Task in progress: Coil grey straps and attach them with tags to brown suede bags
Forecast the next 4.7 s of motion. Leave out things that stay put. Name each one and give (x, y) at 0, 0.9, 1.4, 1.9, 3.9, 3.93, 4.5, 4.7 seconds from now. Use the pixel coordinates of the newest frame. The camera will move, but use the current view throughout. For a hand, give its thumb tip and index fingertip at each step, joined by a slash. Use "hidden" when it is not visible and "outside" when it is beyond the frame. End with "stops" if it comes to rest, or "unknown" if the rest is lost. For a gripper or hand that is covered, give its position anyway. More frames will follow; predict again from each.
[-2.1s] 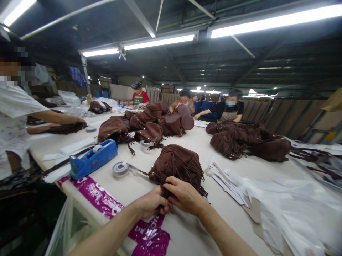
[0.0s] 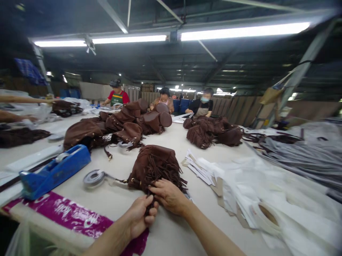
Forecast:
white translucent wrapping sheet: hidden hidden hidden hidden (163, 236) (167, 234) (159, 234) (155, 234)
left hand: (154, 196)/(153, 198) (157, 198)/(157, 206) (158, 202)/(157, 208) (158, 201)/(157, 208) (155, 202)/(152, 201) (155, 202)/(152, 200) (154, 199)/(150, 197) (156, 199)/(149, 196)
right hand: (153, 197)/(147, 192) outside outside outside (170, 232)/(167, 231) (170, 232)/(167, 231) (165, 237)/(156, 228) (165, 239)/(153, 225)

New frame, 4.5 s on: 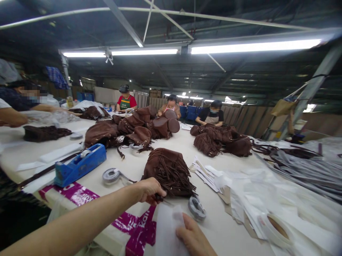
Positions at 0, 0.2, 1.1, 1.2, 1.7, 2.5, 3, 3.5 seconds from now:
white translucent wrapping sheet: (171, 229) (168, 228) (167, 214) (166, 215) (163, 216) (165, 224) (159, 222) (162, 225)
left hand: (166, 197)/(163, 195) (168, 197)/(163, 194) (159, 203)/(160, 196) (160, 202)/(160, 202) (164, 203)/(161, 210) (162, 217)/(164, 210) (165, 218)/(163, 211) (157, 207)/(160, 217)
right hand: (177, 232)/(168, 224) (177, 233)/(165, 220) (164, 201)/(165, 196) (164, 201)/(165, 196) (164, 203)/(165, 197) (173, 206)/(164, 204) (164, 209)/(169, 213) (163, 212)/(168, 211)

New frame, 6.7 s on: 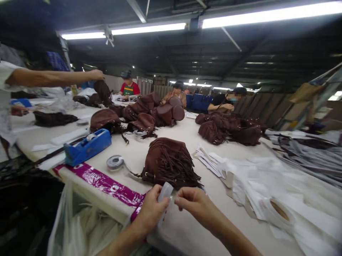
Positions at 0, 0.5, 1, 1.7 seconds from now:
small piece of clear tape: (174, 200) (174, 197) (167, 200) (166, 198)
left hand: (167, 199)/(166, 196) (167, 201)/(165, 196) (169, 199)/(165, 196) (166, 190)/(165, 195)
right hand: (178, 202)/(181, 210) (173, 197)/(177, 203) (167, 198)/(170, 202) (166, 198)/(171, 201)

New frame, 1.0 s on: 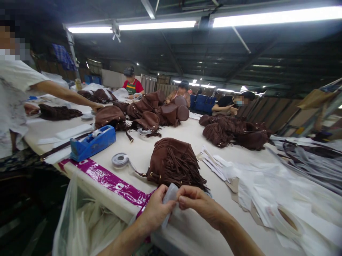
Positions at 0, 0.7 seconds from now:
left hand: (177, 200)/(173, 197) (175, 191)/(172, 196)

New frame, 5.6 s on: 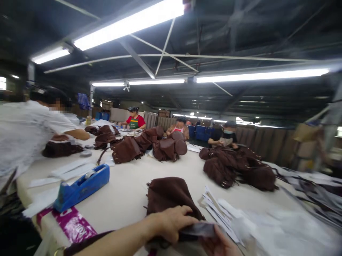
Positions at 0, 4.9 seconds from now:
brown fringed suede bag: (171, 199) (182, 203)
left hand: (179, 239)/(198, 223) outside

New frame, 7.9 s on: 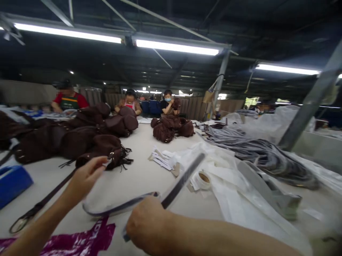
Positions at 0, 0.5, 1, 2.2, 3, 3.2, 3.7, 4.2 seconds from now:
long grey-sleeved strap: (142, 201) (134, 194) (139, 190) (142, 178) (143, 178) (142, 178) (142, 176) (144, 174)
right hand: (141, 234)/(139, 241) (132, 229)/(134, 227) (184, 183)/(185, 197) (173, 189)/(175, 195) (175, 204)/(174, 208) (174, 204)/(171, 208) (175, 207)/(172, 215) (183, 207)/(174, 212)

